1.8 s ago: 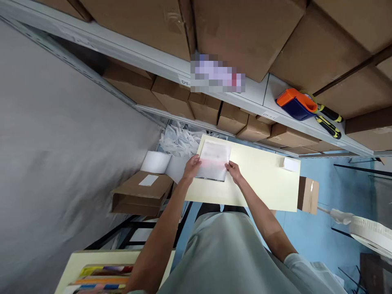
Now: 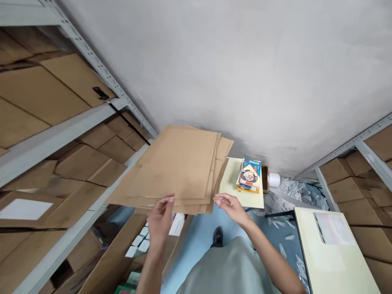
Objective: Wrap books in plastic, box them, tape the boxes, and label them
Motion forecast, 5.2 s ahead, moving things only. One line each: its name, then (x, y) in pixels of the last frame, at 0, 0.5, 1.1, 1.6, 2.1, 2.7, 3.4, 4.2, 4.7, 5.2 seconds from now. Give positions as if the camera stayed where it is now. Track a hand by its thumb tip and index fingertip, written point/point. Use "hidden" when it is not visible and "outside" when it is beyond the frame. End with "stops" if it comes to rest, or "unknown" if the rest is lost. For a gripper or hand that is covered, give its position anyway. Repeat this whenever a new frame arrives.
brown cardboard box: (175, 163) (183, 167) (180, 165) (255, 170) (334, 247) (329, 273) (330, 293) outside outside outside
left hand: (172, 198)/(172, 200) (140, 193)/(130, 194) (140, 194)/(134, 198) (244, 181)/(240, 178) (379, 252)/(366, 240) (382, 257)/(372, 246) outside/(389, 255) outside outside outside
right hand: (216, 202)/(215, 199) (195, 194)/(201, 189) (189, 191)/(199, 196) (301, 242)/(296, 236) outside outside outside outside outside outside

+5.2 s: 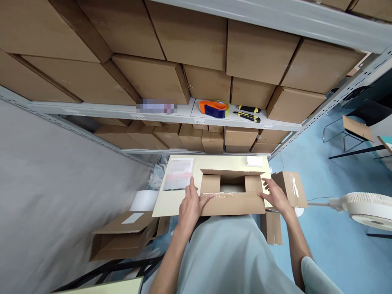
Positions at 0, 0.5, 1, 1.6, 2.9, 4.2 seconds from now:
brown cardboard box: (232, 194) (232, 196) (232, 196) (229, 192) (229, 180) (216, 174)
orange and blue tape dispenser: (213, 109) (213, 109) (213, 109) (213, 109) (213, 109) (212, 152)
left hand: (212, 195)/(195, 180) (210, 193)/(210, 188) (206, 187)/(204, 180) (199, 175)/(198, 170) (192, 163)/(190, 152) (179, 150)/(185, 146)
right hand: (258, 193)/(260, 179) (257, 193)/(257, 186) (254, 188)/(260, 175) (240, 177)/(244, 173) (233, 158)/(243, 149) (209, 161)/(214, 155)

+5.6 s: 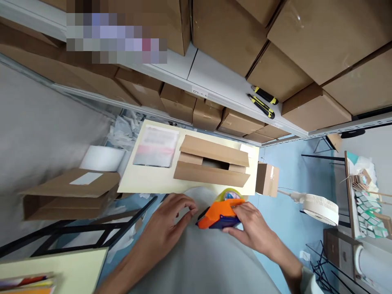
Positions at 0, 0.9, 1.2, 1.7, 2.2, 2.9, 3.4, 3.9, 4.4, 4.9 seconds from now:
brown cardboard box: (213, 163) (213, 163) (213, 163) (213, 163) (213, 163) (203, 163) (199, 160) (209, 164) (226, 165) (225, 163)
orange and blue tape dispenser: (221, 212) (220, 160) (219, 154) (213, 152) (210, 155) (207, 157) (205, 156) (212, 158) (227, 161) (276, 172)
left hand: (193, 209)/(194, 214) (160, 156)/(161, 157) (148, 154)/(148, 163) (151, 145)/(144, 154) (160, 153)/(158, 157) (176, 155)/(181, 160) (177, 159)/(182, 160) (177, 157)/(173, 147) (207, 173)/(194, 147) (207, 170)/(192, 147)
right hand: (223, 231)/(231, 221) (223, 172)/(229, 168) (222, 164)/(229, 162) (214, 160)/(222, 161) (210, 162)/(221, 163) (207, 164)/(218, 164) (203, 164)/(215, 164) (211, 170)/(219, 167) (215, 170)/(226, 169) (276, 180)/(277, 183)

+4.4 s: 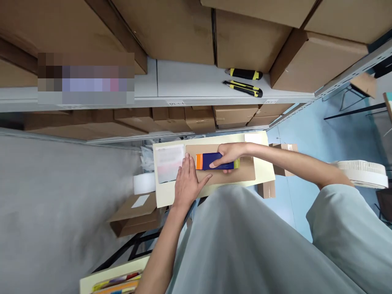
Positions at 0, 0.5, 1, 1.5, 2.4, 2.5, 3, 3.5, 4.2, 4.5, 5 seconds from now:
brown cardboard box: (220, 164) (224, 160) (223, 159) (223, 160) (223, 160) (225, 160) (220, 164) (209, 168) (215, 163) (218, 162) (219, 163)
orange and blue tape dispenser: (216, 162) (275, 156) (279, 156) (277, 156) (270, 164) (270, 164) (271, 156) (216, 124) (189, 80) stops
left hand: (210, 174)/(190, 155) (211, 172)/(190, 154) (212, 169)/(190, 155) (214, 168)/(191, 154) (214, 171)/(196, 153) (214, 171)/(198, 154) (203, 177)/(202, 169) (195, 151)/(185, 130) (176, 158)/(170, 147) (199, 165)/(183, 158) (187, 171)/(186, 167)
right hand: (205, 175)/(221, 169) (278, 165)/(283, 166) (283, 163)/(285, 163) (280, 162)/(283, 161) (268, 169)/(271, 169) (268, 168)/(272, 169) (268, 164)/(275, 162) (210, 137)/(219, 133) (199, 107)/(201, 85) (236, 164)/(253, 151) (237, 160)/(255, 151)

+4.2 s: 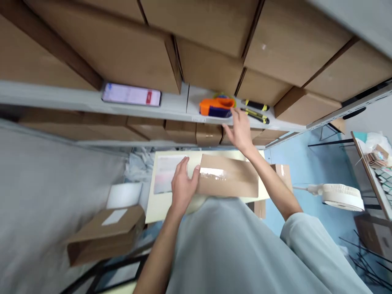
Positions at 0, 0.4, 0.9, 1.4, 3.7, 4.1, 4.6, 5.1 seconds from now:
brown cardboard box: (228, 176) (228, 177) (229, 178) (224, 179) (217, 181) (234, 182) stops
left hand: (196, 168)/(190, 158) (212, 178)/(195, 170) (201, 182)/(197, 178) (212, 176)/(198, 168) (177, 187)/(179, 186) (156, 187)/(152, 183) (161, 182)/(153, 179) (166, 178)/(159, 178)
right hand: (224, 128)/(228, 113) (244, 179)/(259, 168) (245, 176)/(259, 169) (253, 173)/(249, 169) (258, 177)/(257, 178) (216, 180)/(217, 169) (139, 199)/(156, 180) (151, 196)/(162, 182)

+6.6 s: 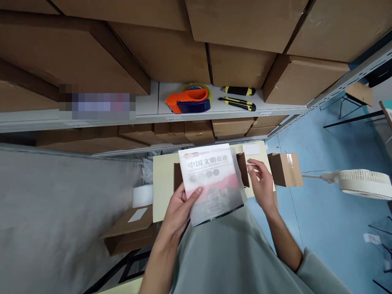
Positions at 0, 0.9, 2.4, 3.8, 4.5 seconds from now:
plastic-wrapped book: (211, 184) (204, 178) (210, 173) stops
brown cardboard box: (241, 170) (221, 174) (217, 172) (213, 173) (219, 174)
left hand: (202, 188)/(200, 178) (174, 193)/(173, 199) (184, 198)/(184, 190) (210, 188)/(192, 161) (191, 185)/(171, 164)
right hand: (245, 167)/(244, 161) (215, 173)/(210, 174) (231, 158)/(223, 150) (236, 181)/(233, 182) (238, 169)/(241, 148)

